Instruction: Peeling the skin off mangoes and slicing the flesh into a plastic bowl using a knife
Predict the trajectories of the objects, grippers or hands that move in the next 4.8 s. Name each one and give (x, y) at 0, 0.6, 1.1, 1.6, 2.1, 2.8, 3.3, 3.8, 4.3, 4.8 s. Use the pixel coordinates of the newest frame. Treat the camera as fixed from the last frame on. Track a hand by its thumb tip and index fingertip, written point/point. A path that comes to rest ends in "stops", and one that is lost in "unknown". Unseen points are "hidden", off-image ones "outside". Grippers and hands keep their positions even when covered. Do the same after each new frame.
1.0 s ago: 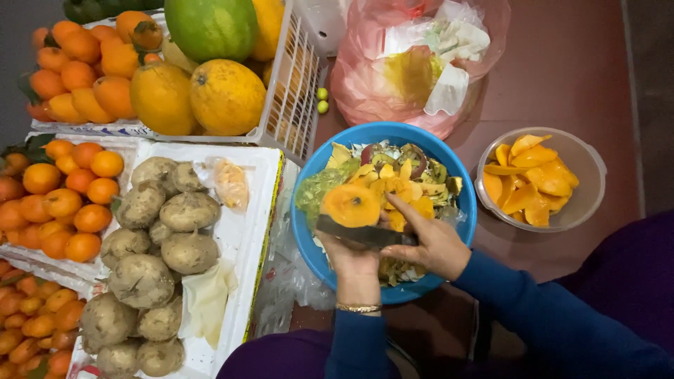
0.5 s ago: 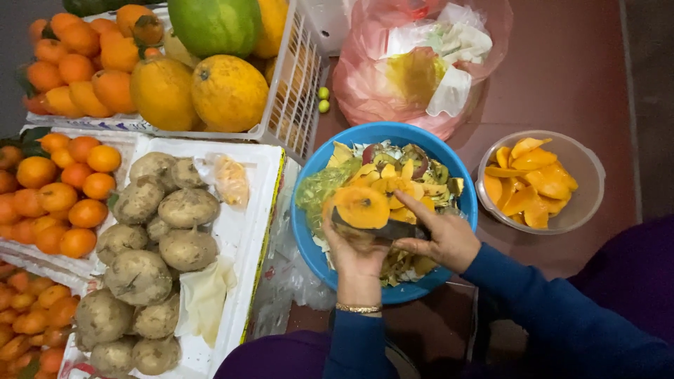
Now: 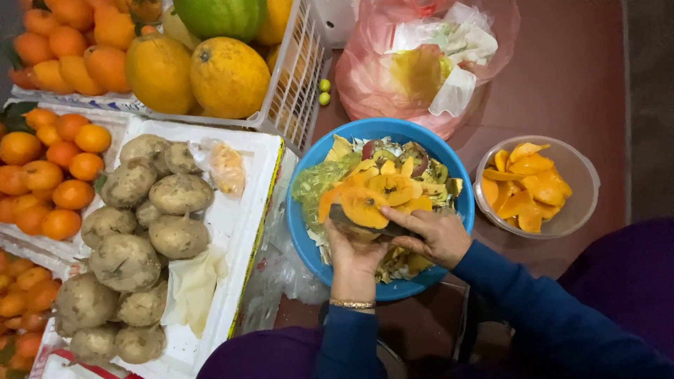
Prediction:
partly peeled yellow mango: (360, 216) (358, 217) (359, 220) (359, 224) (352, 224) (340, 215) (338, 211) (341, 206) (344, 202) (346, 217)
knife with dark blade: (385, 228) (380, 222) (379, 222) (378, 226) (374, 222) (381, 233) (389, 224) (404, 234) (406, 236) (415, 223)
left hand: (324, 205)/(357, 201) (324, 202)/(357, 200) (324, 207)/(363, 205) (327, 209)/(362, 210) (319, 207)/(353, 210) (314, 203)/(321, 212) (326, 202)/(306, 202) (328, 203)/(308, 194) (345, 208)/(304, 189) (313, 202)/(317, 190)
right hand: (393, 241)/(383, 199) (385, 239)/(377, 199) (388, 235)/(377, 197) (387, 241)/(379, 205) (379, 238)/(375, 204) (391, 238)/(386, 208) (390, 219)/(381, 198) (407, 213)/(392, 206) (407, 212)/(391, 208) (411, 205)/(407, 192)

